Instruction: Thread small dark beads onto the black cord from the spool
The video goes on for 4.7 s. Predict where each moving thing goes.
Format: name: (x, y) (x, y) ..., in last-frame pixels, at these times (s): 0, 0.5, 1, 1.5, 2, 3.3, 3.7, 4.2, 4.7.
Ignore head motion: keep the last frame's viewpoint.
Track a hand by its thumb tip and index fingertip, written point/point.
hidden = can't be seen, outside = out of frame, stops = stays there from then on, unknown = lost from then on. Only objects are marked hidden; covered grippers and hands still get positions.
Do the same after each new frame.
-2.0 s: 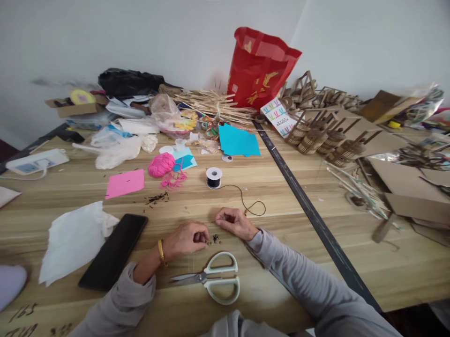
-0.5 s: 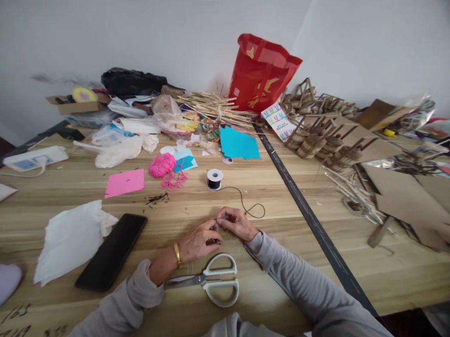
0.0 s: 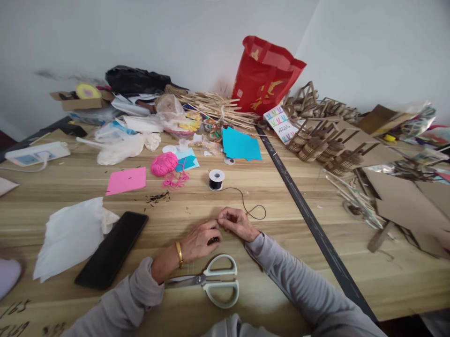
small dark bead: hidden hidden hidden (214, 234) (215, 235) (216, 231) (215, 224) stops
left hand: (218, 243)/(220, 245) (217, 241)/(220, 238) (213, 243)/(217, 241) (213, 234)/(214, 236) (214, 235)/(215, 237) (214, 232)/(217, 234) (213, 224)/(213, 224) stops

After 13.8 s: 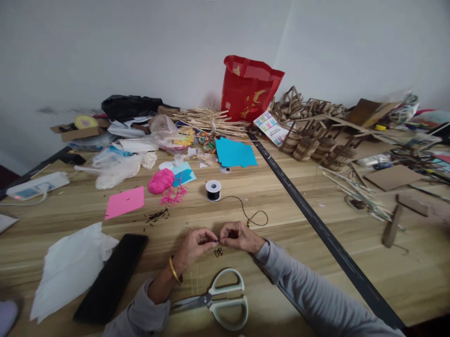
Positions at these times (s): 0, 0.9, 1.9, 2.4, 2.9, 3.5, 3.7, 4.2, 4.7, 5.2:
right hand: (219, 243)/(223, 243) (220, 243)/(223, 242) (219, 244)/(222, 243) (219, 246)/(221, 241) (219, 249)/(223, 243) (219, 249)/(222, 243) (219, 248)/(221, 244) (219, 244)/(220, 240) (223, 240)/(224, 234) (218, 242)/(219, 240)

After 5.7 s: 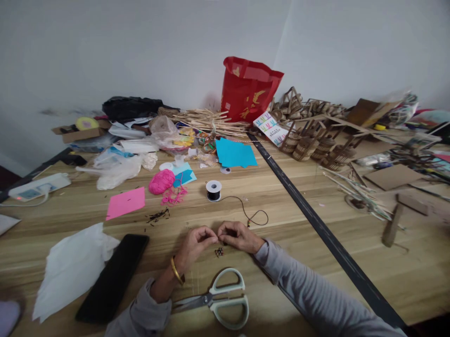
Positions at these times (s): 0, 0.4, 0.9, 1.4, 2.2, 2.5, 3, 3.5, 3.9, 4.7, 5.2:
small dark bead: hidden hidden hidden (216, 251) (215, 235) (216, 236) (215, 235) (215, 236) stops
left hand: (218, 240)/(216, 241) (218, 240)/(216, 241) (219, 245)/(216, 245) (217, 253)/(220, 255) (215, 238)/(215, 234) (216, 239)/(215, 236) (215, 237)/(215, 235) (216, 239)/(214, 236) stops

